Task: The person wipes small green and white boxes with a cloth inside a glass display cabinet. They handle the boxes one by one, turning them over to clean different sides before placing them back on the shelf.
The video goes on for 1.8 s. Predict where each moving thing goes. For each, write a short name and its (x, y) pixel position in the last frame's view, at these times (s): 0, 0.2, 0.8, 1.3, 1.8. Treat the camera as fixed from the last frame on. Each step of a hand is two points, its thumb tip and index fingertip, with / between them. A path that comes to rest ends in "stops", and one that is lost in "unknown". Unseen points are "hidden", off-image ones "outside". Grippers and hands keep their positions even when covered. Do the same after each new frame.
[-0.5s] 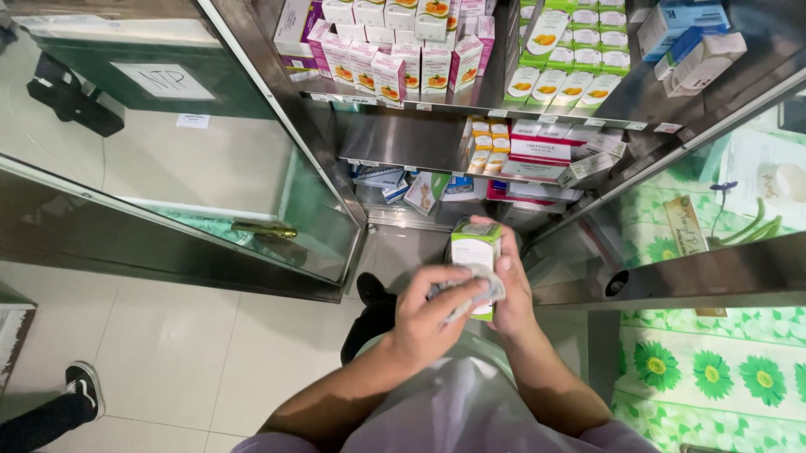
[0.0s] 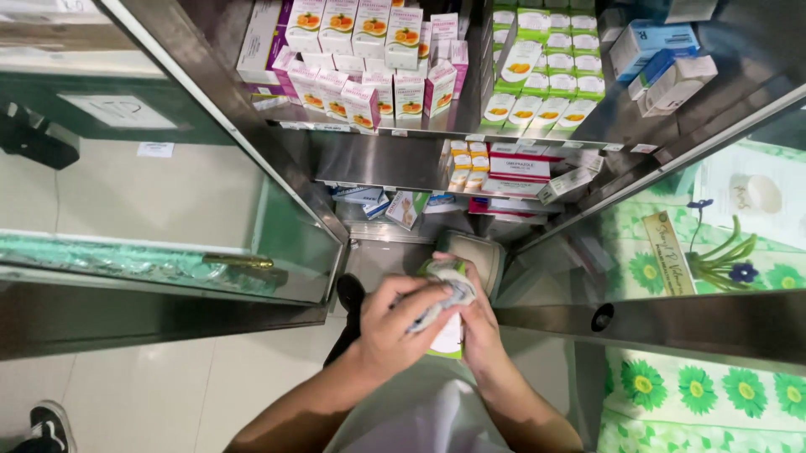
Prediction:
green and white box: (447, 315) (462, 260) (425, 178) (408, 173) (400, 173)
grey cleaning cloth: (441, 298) (459, 298) (407, 188) (390, 157) (364, 136)
left hand: (456, 306)/(445, 286) (467, 310)/(464, 289) (415, 200)/(417, 177) (399, 168)/(397, 142) (378, 144)/(373, 124)
right hand: (460, 300)/(440, 255) (487, 245)/(469, 214) (449, 165)/(433, 148) (424, 163)/(416, 143) (419, 153)/(407, 135)

